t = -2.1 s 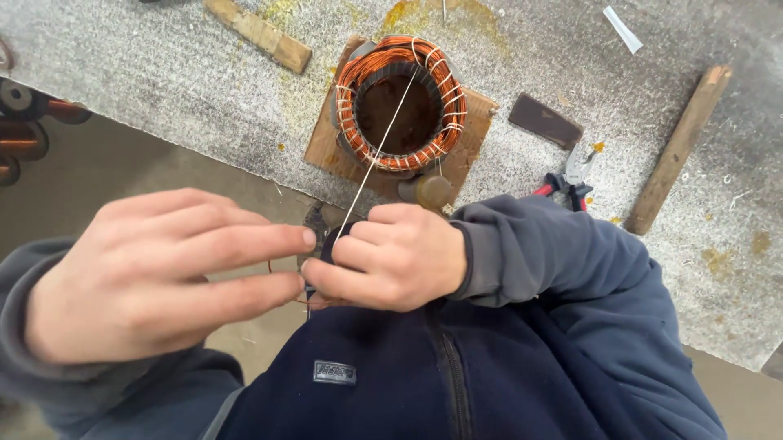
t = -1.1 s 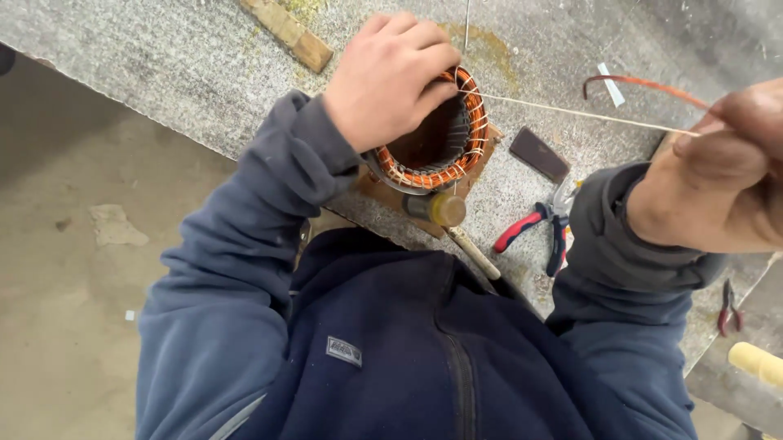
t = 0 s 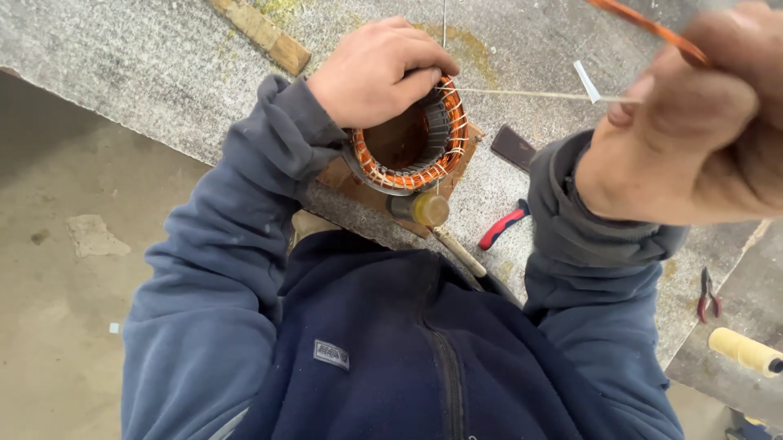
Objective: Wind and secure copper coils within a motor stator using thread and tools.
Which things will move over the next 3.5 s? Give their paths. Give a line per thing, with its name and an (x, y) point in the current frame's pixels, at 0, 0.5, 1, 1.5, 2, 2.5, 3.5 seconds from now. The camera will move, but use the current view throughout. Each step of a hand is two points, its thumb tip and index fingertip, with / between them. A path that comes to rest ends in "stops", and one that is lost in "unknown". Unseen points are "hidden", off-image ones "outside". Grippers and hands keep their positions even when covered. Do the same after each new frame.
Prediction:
hooked copper wire needle: (642, 22) outside outside (547, 26) (524, 5) (494, 15) (473, 30)
white lacing thread: (538, 94) (547, 63) (477, 78) (488, 103) (497, 122) (488, 121) (482, 131)
left hand: (431, 78)/(444, 71) (434, 113)/(443, 106) (425, 91)/(437, 90) (425, 112)/(437, 109) (444, 154)/(456, 146) (439, 158)/(449, 151) (435, 156)/(447, 148)
right hand: (658, 68)/(675, 30) outside outside (551, 33)/(563, 14) (551, 28)/(558, 11) (520, 37)/(532, 24) (482, 60)/(497, 55)

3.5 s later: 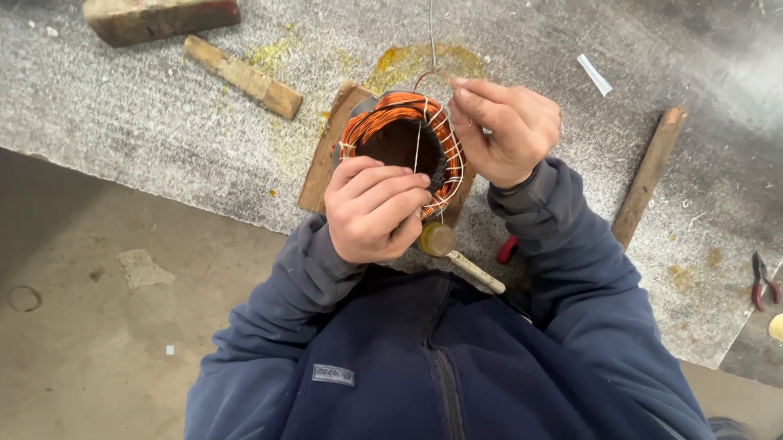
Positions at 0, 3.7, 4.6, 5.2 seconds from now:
hooked copper wire needle: (438, 75) hidden (355, 166) (354, 221)
white lacing thread: (458, 171) (420, 101) (386, 124) (366, 166)
left hand: (414, 199)/(423, 193) (390, 124)/(399, 121) (330, 161)/(346, 111) (390, 95)/(389, 60)

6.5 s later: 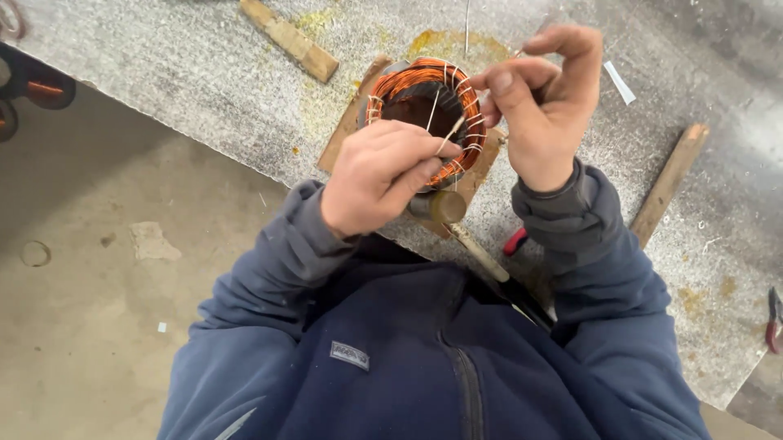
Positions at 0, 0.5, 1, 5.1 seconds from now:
hooked copper wire needle: (477, 103) (502, 137) (489, 77) (393, 164)
white lacing thread: (445, 139) (444, 167) (448, 148) (401, 115)
left hand: (436, 164)/(449, 152) (431, 180)/(441, 147) (432, 174)/(435, 147) unknown
right hand: (505, 76)/(536, 57) (510, 95)/(509, 96) (494, 44)/(494, 50) (396, 215)/(403, 203)

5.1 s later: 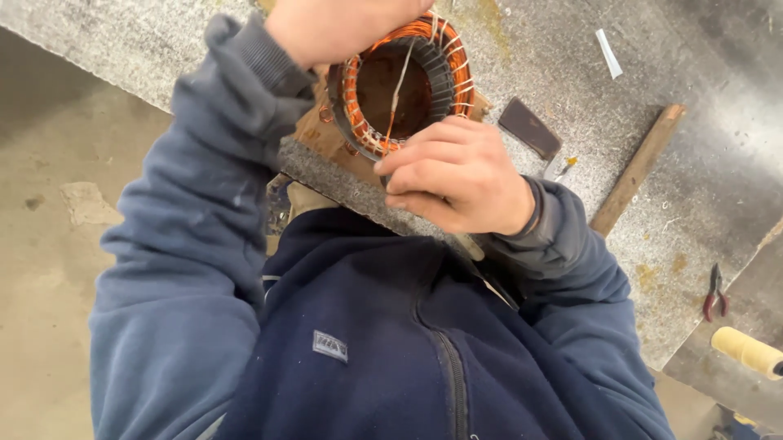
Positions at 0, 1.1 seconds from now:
hooked copper wire needle: (388, 137) (386, 164)
right hand: (388, 195)/(397, 183) (389, 215)/(399, 203)

